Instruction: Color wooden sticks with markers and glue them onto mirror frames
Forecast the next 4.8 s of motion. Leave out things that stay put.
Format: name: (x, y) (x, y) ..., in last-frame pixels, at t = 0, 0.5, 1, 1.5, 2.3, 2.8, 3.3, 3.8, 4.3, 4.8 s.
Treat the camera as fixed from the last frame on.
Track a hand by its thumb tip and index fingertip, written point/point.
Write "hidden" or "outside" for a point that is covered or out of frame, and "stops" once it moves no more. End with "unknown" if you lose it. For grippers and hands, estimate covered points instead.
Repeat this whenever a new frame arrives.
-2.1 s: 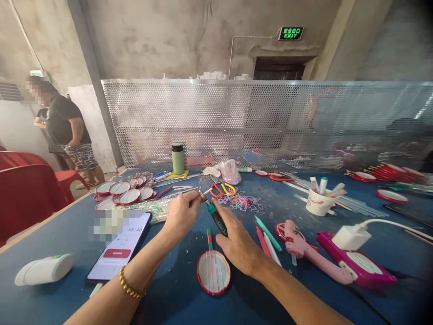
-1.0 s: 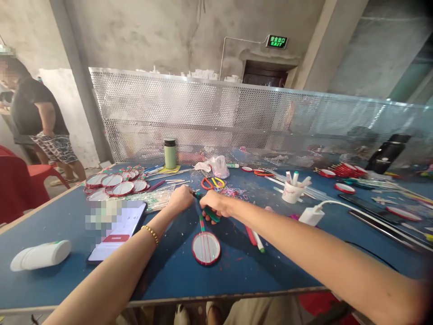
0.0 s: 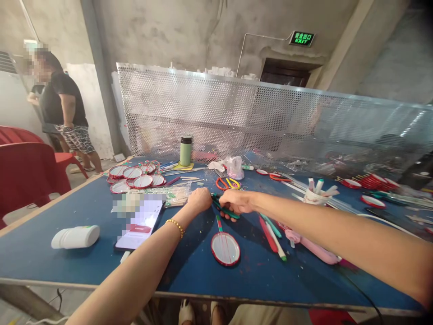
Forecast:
green-handled cutting pliers: (224, 208) (225, 209) (225, 208) (225, 208) hidden hidden (257, 187) stops
small wooden stick: hidden hidden hidden hidden hidden hidden hidden (247, 218) (254, 230) (248, 229)
left hand: (211, 201)/(207, 196) (211, 198)/(207, 197) (208, 199)/(207, 198) (208, 202)/(203, 198) (199, 173)/(197, 169) (213, 173)/(210, 169) (229, 174)/(226, 169) (239, 219)/(240, 225) (253, 229)/(251, 237) (239, 226)/(238, 235)
right hand: (219, 208)/(220, 211) (212, 200)/(218, 211) (214, 204)/(219, 211) (214, 203)/(219, 213) (248, 181)/(251, 179) unknown

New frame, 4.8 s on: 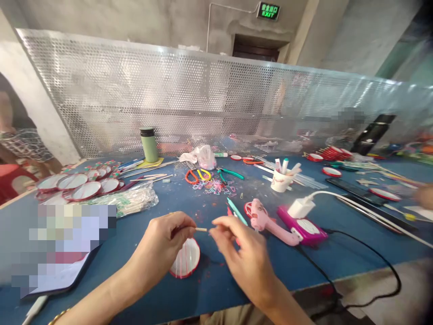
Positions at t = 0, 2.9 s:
small wooden stick: (201, 229) (188, 212)
left hand: (192, 227)/(193, 236) (181, 212)/(184, 217)

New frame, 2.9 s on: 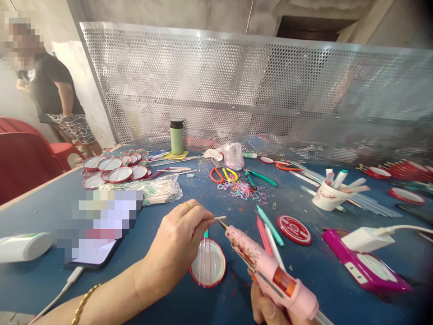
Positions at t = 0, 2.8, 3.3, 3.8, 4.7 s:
small wooden stick: (219, 218) (217, 218) (217, 218) (215, 221) (204, 205)
pink hot glue gun: hidden hidden hidden (357, 265) (315, 250)
left hand: (210, 218)/(213, 223) (206, 217)/(211, 224) (206, 217)/(211, 223) (206, 217)/(210, 226) (194, 203)/(200, 208)

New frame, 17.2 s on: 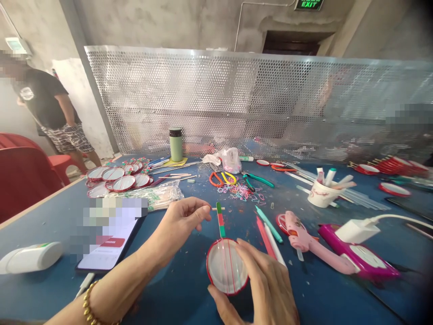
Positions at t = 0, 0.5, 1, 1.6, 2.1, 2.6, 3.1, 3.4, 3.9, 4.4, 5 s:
small wooden stick: (218, 209) (215, 210) (215, 211) (215, 210) (216, 211) (221, 212) (223, 210) (222, 213) (221, 214) (225, 213) (226, 212)
left hand: (212, 206)/(213, 213) (211, 204)/(210, 216) (211, 209)/(210, 218) (210, 208)/(210, 217) (206, 198)/(205, 206) (206, 213)/(208, 218) (195, 275)/(201, 272) (196, 281)/(201, 289) (198, 281)/(199, 293) (199, 282)/(199, 289) (205, 269)/(204, 273)

